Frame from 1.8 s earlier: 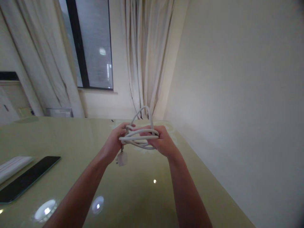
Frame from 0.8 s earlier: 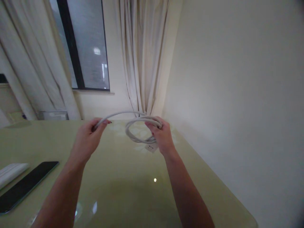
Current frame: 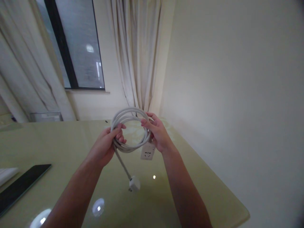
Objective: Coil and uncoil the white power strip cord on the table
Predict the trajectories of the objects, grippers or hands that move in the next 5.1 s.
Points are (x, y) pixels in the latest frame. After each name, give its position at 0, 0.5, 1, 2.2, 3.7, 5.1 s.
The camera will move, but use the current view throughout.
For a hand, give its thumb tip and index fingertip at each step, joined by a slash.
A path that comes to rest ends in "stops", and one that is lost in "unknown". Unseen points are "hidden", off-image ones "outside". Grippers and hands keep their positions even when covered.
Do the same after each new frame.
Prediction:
white power strip with cord: (134, 138) (122, 132) (134, 141) (118, 126) (129, 129) (147, 129)
left hand: (123, 123)/(124, 127) (109, 121)/(115, 118) (128, 132)/(130, 122) (94, 108)/(108, 113) (114, 120)/(118, 131) (130, 128)/(135, 136)
right hand: (141, 118)/(142, 116) (141, 121)/(139, 117) (145, 124)/(140, 120) (130, 139)/(134, 111) (156, 112)/(156, 109) (173, 107)/(169, 112)

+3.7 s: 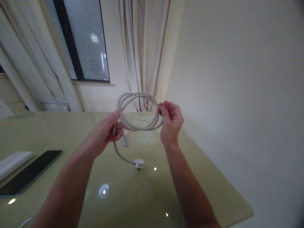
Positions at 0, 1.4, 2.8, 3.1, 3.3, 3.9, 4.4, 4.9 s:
white power strip with cord: (136, 122) (154, 122) (138, 123) (133, 121) (139, 124) (137, 131) (126, 128) (129, 135)
left hand: (121, 111)/(124, 123) (136, 120)/(140, 129) unknown
right hand: (163, 106)/(164, 103) (183, 101)/(178, 105) (147, 113)/(145, 105) (144, 117)/(142, 108) (148, 115)/(146, 108) (160, 105)/(149, 107) (140, 117)/(138, 117) (149, 115)/(143, 114)

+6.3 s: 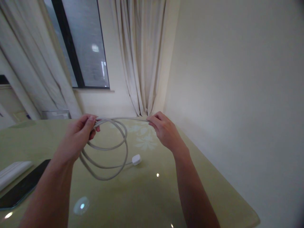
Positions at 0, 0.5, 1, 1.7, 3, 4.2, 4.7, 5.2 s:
white power strip with cord: (114, 141) (122, 146) (119, 137) (128, 139) (126, 142) (133, 141) (138, 137) (139, 140)
left hand: (98, 117)/(100, 127) (115, 123)/(115, 130) (97, 112)/(99, 123) (112, 121)/(116, 125) (122, 128)/(119, 125) (134, 133)/(127, 126) (128, 129)/(122, 120) (119, 140)/(116, 135)
right hand: (150, 123)/(145, 122) (141, 128)/(137, 128) (133, 133)/(135, 121) (145, 121)/(146, 111) (139, 125)/(139, 116) (141, 120)/(141, 123) (156, 114)/(158, 121) (160, 113)/(159, 117)

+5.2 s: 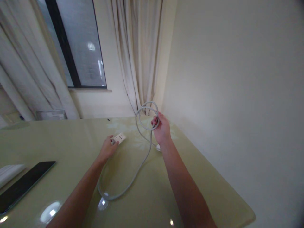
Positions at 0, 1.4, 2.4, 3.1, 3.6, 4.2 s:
white power strip with cord: (137, 139) (130, 144) (125, 137) (123, 134) (130, 138) (144, 139)
left hand: (117, 140)/(114, 135) (114, 118)/(115, 125) (110, 116)/(110, 122) (110, 115)/(111, 119) (114, 118)/(115, 123) (133, 126)/(135, 130)
right hand: (157, 112)/(157, 116) (143, 119)/(141, 115) (137, 133)/(139, 131) (117, 163)/(121, 153) (121, 133)/(125, 143) (152, 111)/(148, 113)

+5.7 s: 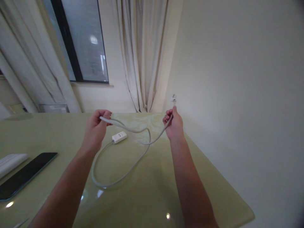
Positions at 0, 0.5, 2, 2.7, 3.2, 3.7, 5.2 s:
white power strip with cord: (131, 143) (129, 143) (134, 139) (110, 145) (119, 140) (101, 130) (122, 139)
left hand: (113, 113)/(112, 115) (118, 117)/(116, 121) (142, 133)/(146, 139) (103, 117)/(111, 114) (98, 107)/(93, 126) (47, 98)/(49, 114) (121, 119)/(117, 127)
right hand: (173, 103)/(170, 112) (164, 105)/(158, 111) (159, 109)/(155, 109) (108, 154)/(102, 157) (140, 114)/(139, 110) (135, 131)/(136, 132) (139, 123)/(141, 120)

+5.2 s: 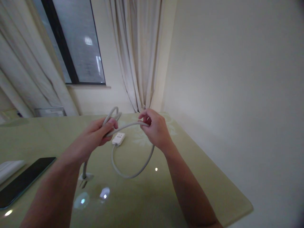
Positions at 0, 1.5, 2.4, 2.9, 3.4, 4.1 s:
white power strip with cord: (121, 141) (92, 124) (119, 139) (124, 142) (124, 139) (128, 128)
left hand: (119, 121)/(116, 129) (49, 104)/(58, 121) (127, 129)/(119, 143) (108, 143)/(114, 151) (111, 114)/(113, 126) (99, 112)/(118, 120)
right hand: (138, 124)/(139, 121) (134, 127)/(136, 129) (109, 146)/(123, 134) (137, 118)/(137, 120) (132, 119)/(136, 125) (140, 116)/(140, 118)

